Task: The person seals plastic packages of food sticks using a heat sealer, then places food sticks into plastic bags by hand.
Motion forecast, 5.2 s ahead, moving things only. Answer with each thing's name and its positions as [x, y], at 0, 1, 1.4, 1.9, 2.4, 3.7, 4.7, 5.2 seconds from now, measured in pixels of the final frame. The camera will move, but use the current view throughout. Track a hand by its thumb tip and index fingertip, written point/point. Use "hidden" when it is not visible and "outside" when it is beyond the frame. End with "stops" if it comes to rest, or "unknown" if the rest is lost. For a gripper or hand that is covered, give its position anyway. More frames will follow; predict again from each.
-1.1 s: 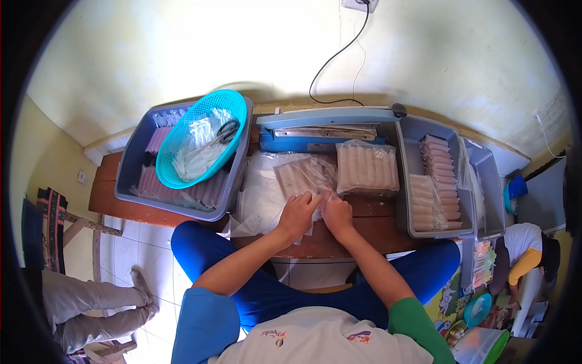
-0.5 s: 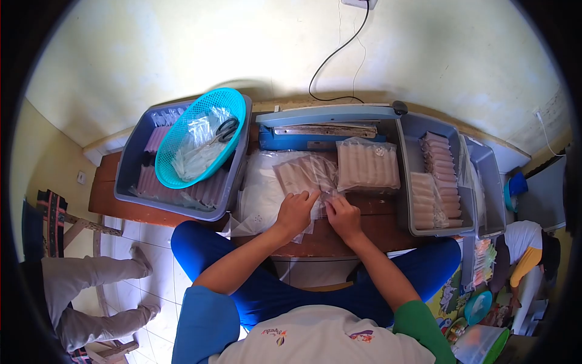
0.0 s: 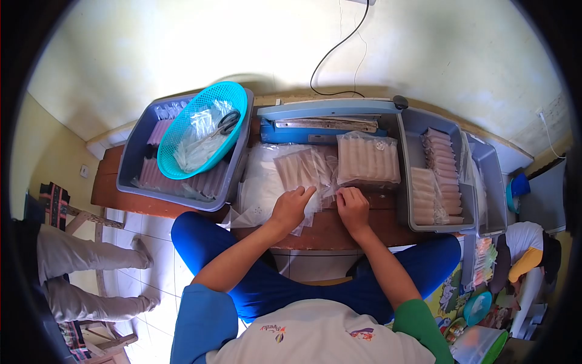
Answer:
left hand: [299, 203]/[313, 189] [298, 211]/[311, 195] [301, 209]/[313, 196] [301, 211]/[313, 198] [295, 210]/[308, 200] [322, 223]/[310, 217] [439, 167]/[438, 163] [436, 170]/[436, 169]
right hand: [338, 194]/[341, 192] [328, 204]/[328, 180] [326, 196]/[327, 176] [324, 195]/[327, 176] [320, 198]/[323, 181] [338, 214]/[338, 210] [442, 168]/[442, 164] [445, 174]/[442, 170]

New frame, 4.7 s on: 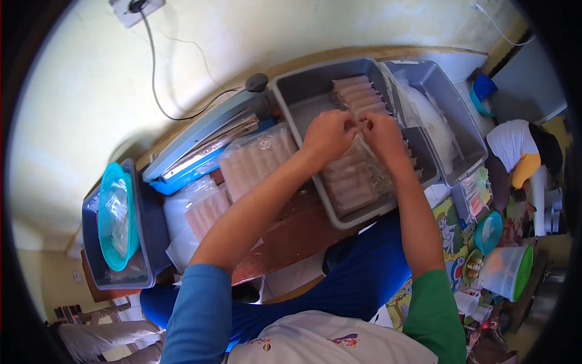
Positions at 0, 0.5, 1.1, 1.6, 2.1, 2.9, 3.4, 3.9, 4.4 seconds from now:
wrapped pinkish-brown food stick: [373, 118] [373, 119] [368, 115] [352, 119] [310, 154] [239, 237] [256, 246] [242, 257] [236, 247]
left hand: [353, 130]/[350, 125] [360, 129]/[361, 126] [364, 127]/[361, 119] [344, 125]/[339, 115] [294, 162]/[290, 151] [219, 234]/[218, 224] [241, 253]/[233, 241] [234, 243]/[229, 241] [233, 245]/[229, 244]
right hand: [363, 126]/[360, 120] [373, 128]/[368, 124] [373, 125]/[371, 120] [361, 122]/[356, 108] [329, 158]/[320, 143] [257, 248]/[246, 234] [265, 245]/[262, 237] [254, 268]/[247, 258] [247, 257]/[242, 253]

